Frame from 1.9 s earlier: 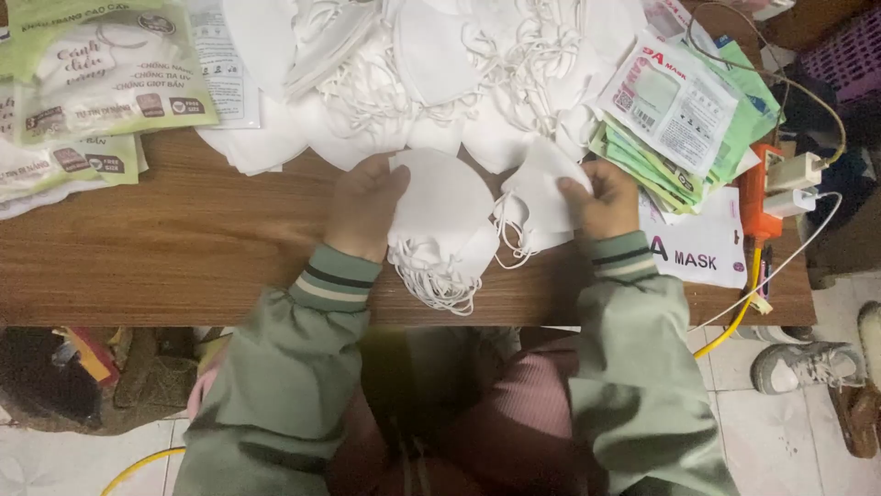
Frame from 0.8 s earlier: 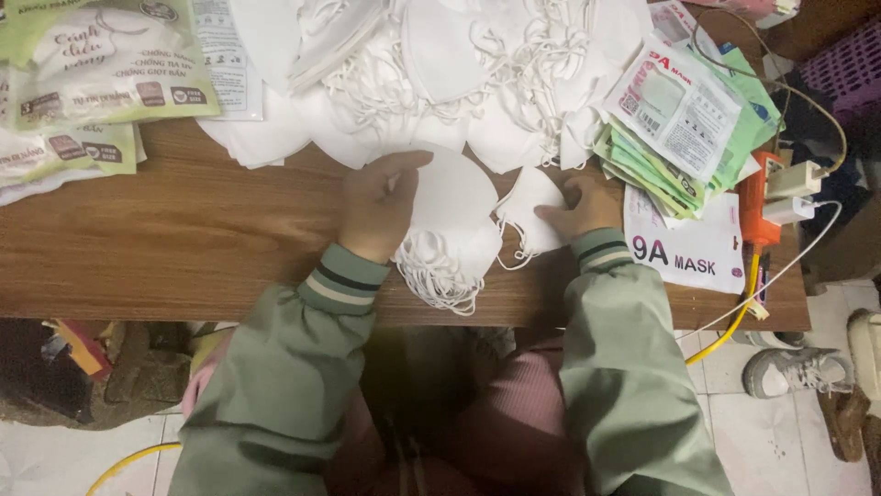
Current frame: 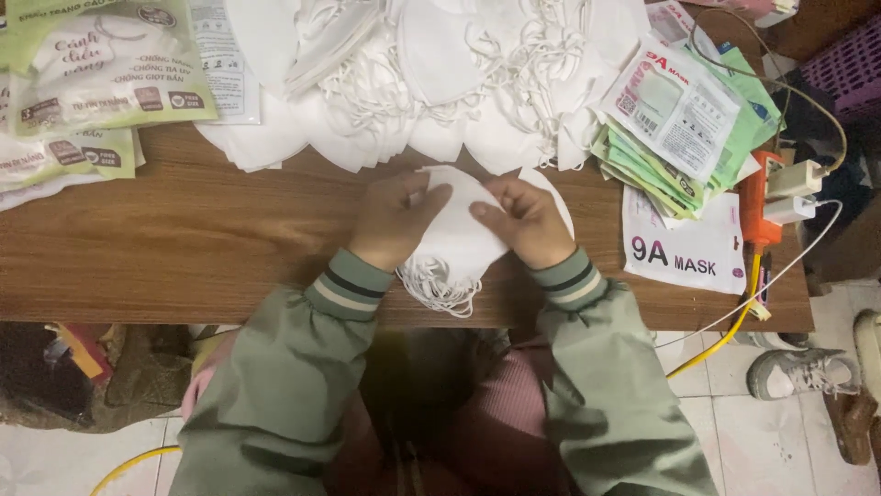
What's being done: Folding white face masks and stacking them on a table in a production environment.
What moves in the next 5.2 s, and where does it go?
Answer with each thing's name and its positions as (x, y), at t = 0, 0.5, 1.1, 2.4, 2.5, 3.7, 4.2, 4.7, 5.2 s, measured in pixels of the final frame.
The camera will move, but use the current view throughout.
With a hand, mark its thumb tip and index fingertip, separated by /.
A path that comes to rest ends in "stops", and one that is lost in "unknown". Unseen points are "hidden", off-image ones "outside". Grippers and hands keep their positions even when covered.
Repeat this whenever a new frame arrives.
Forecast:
stack of white masks: (446, 241) (447, 234) (439, 246) (540, 226) stops
white face mask: (551, 200) (539, 211) (497, 225) (420, 187) (427, 191) (430, 202) hidden hidden hidden
white face mask: hidden hidden hidden hidden hidden (495, 207) (450, 217) hidden hidden
white face mask: hidden hidden hidden hidden hidden hidden hidden (545, 208) (495, 219)
left hand: (454, 187)/(441, 187) (442, 169)/(432, 172) (443, 187)/(442, 205) (388, 151)/(380, 152) (399, 156)/(384, 155) (420, 169)/(414, 164) (429, 178)/(429, 195) (425, 190)/(448, 175) (442, 174)/(448, 167)
right hand: (469, 205)/(470, 194) (535, 209)/(561, 191) (501, 219)/(505, 186) (568, 201)/(569, 191) (569, 193)/(576, 180) (519, 180)/(523, 167) (482, 178)/(487, 173) (538, 211)/(567, 183) (525, 182)/(528, 176)

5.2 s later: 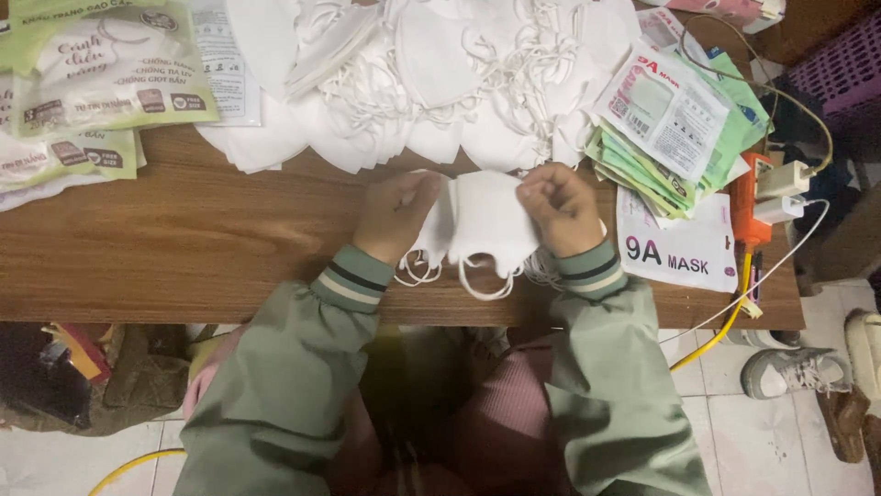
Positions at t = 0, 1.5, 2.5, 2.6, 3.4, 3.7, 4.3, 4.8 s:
stack of white masks: (434, 220) (451, 238) (439, 220) (434, 230) (445, 227) (446, 227) (437, 239) (451, 231)
white face mask: hidden hidden (521, 228) (480, 240) (449, 221) hidden hidden hidden
white face mask: hidden hidden hidden hidden (543, 217) (543, 216) (469, 237) (455, 227)
left hand: (439, 175)/(445, 169) (444, 200)/(434, 196) (447, 181)/(443, 179) (467, 191)/(454, 186) (441, 186)/(433, 185) (441, 187)/(434, 185) (437, 189)/(419, 187) (443, 189)/(430, 193)
right hand: (521, 184)/(523, 178) (480, 195)/(483, 189) (528, 202)/(539, 188) (492, 213)/(497, 203) (555, 223)/(571, 205) (555, 221)/(566, 209) (476, 236)/(482, 209) (459, 229)/(469, 195)

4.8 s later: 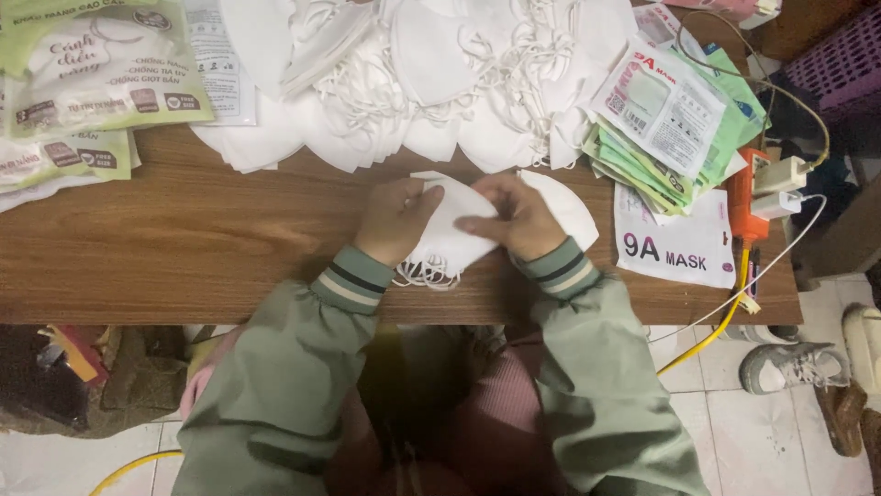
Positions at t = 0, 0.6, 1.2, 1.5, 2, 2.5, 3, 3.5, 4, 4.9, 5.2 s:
white face mask: hidden (542, 212) (501, 222) (460, 231) hidden hidden hidden hidden hidden hidden hidden
white face mask: hidden hidden hidden hidden (537, 214) (536, 214) (527, 213) (453, 220) hidden hidden hidden
white face mask: hidden hidden hidden hidden hidden hidden hidden hidden (540, 214) (467, 230) (461, 235)
left hand: (439, 185)/(426, 189) (431, 179)/(419, 179) (438, 181)/(421, 180) (455, 183)/(437, 181) (422, 187)/(431, 147) (422, 188)/(441, 180) (437, 179)/(436, 176) (446, 184)/(436, 183) (448, 180)/(439, 184) (447, 182)/(439, 190) (448, 189)/(439, 195)
right hand: (456, 225)/(465, 191) (550, 220)/(572, 197) (511, 195)/(519, 189) (474, 205)/(480, 200) (549, 222)/(571, 196) (554, 218)/(566, 200) (547, 196)/(547, 187) (520, 200)/(525, 186) (551, 220)/(570, 197) (480, 207)/(484, 201) (470, 213)/(474, 211)

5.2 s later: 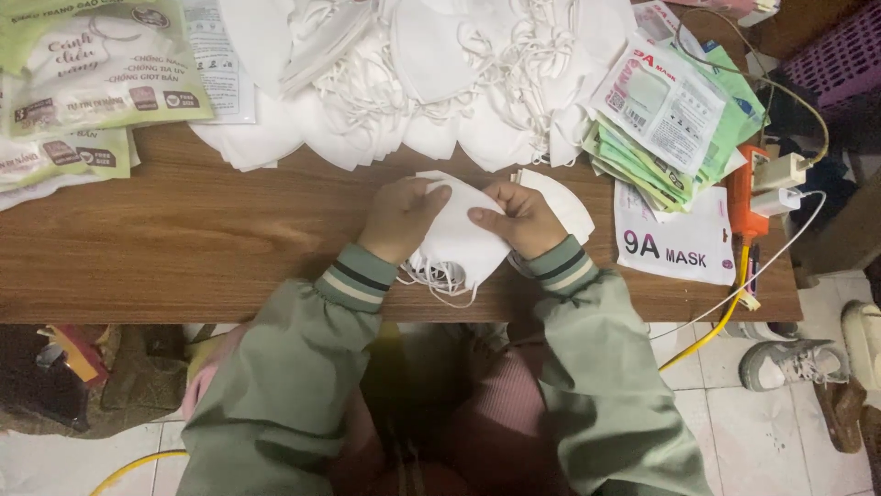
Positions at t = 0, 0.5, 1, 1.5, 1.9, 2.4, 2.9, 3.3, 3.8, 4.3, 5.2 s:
white face mask: hidden (537, 212) (537, 211) (536, 210) (538, 189) (465, 229) hidden hidden hidden hidden hidden
white face mask: hidden hidden hidden hidden hidden hidden hidden (537, 212) (500, 222) (465, 228) hidden
left hand: (447, 186)/(438, 192) (437, 174)/(427, 179) (434, 177)/(425, 180) (437, 176)/(424, 179) (437, 175)/(425, 177) (439, 180)/(432, 186) (439, 178)/(427, 181) (443, 181)/(429, 182) (446, 178)/(433, 180) (454, 188)/(437, 187) (441, 196)/(467, 199)
right hand: (469, 209)/(473, 208) (547, 218)/(565, 196) (546, 220)/(561, 198) (546, 218)/(564, 194) (547, 187)/(558, 181) (465, 218)/(474, 216) (549, 205)/(558, 191) (546, 221)/(568, 193) (505, 205)/(509, 197) (478, 209)/(480, 203) (560, 206)/(566, 193)

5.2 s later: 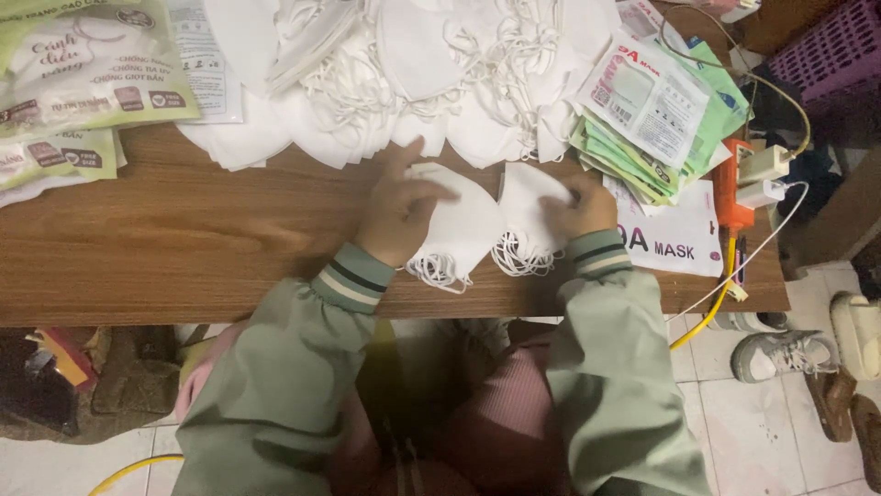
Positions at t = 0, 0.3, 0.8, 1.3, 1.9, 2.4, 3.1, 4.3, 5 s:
stack of white masks: (452, 223) (440, 220) (443, 223) (438, 222) (439, 211) (444, 228) (446, 212) (442, 211) (435, 211)
white face mask: (530, 204) (520, 198) (447, 216) hidden hidden hidden hidden hidden hidden
white face mask: hidden hidden hidden (525, 212) (527, 197) (464, 221) hidden hidden hidden
white face mask: hidden hidden hidden hidden hidden hidden (530, 211) (517, 203) (527, 190)
left hand: (429, 191)/(455, 194) (420, 188)/(436, 183) (433, 183)/(424, 183) (420, 175)/(409, 168) (414, 167)/(408, 196) (433, 181)/(435, 184) (412, 169)/(421, 179) (416, 170)/(419, 187) (408, 165)/(413, 187)
right hand: (548, 201)/(554, 188) (532, 193)/(538, 186) (515, 193)/(515, 186) (539, 218)/(556, 201) (557, 179)/(563, 175) (489, 195)/(493, 191) (525, 216)/(542, 180) (546, 172)/(548, 168) (531, 182)/(529, 168)

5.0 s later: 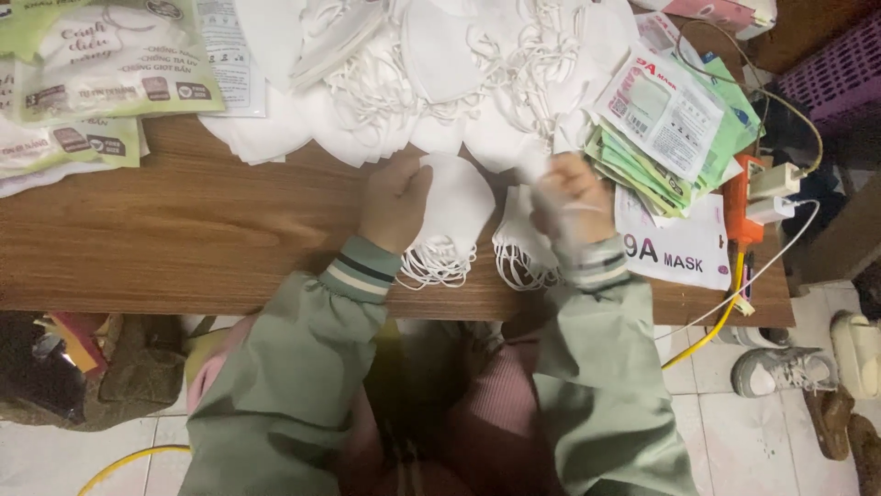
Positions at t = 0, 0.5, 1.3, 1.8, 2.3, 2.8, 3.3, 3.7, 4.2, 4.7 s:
stack of white masks: (449, 211) (450, 229) (447, 195) (447, 190) (445, 201) (435, 203) (431, 203) (435, 194) (439, 211) (449, 213)
white face mask: (542, 193) (468, 220) hidden hidden hidden hidden hidden hidden hidden hidden
white face mask: hidden hidden hidden hidden hidden hidden (543, 215) (540, 203) (450, 207) (454, 206)
left hand: (424, 163)/(428, 186) (446, 176)/(440, 202) (415, 153)/(410, 145) (412, 154)/(407, 148) (406, 151)/(391, 170) (391, 157)/(393, 150) (384, 159)/(388, 155) (404, 140)/(407, 137) (415, 157)/(421, 160) (418, 176)/(426, 148)
right hand: (546, 186)/(544, 171) (485, 183)/(484, 177) (577, 419)/(583, 397) (549, 441)/(549, 419) (551, 389)/(531, 377) (547, 225)/(571, 208) (558, 206)/(567, 198) (566, 185)/(569, 174) (473, 190)/(475, 191) (534, 212)/(554, 191)

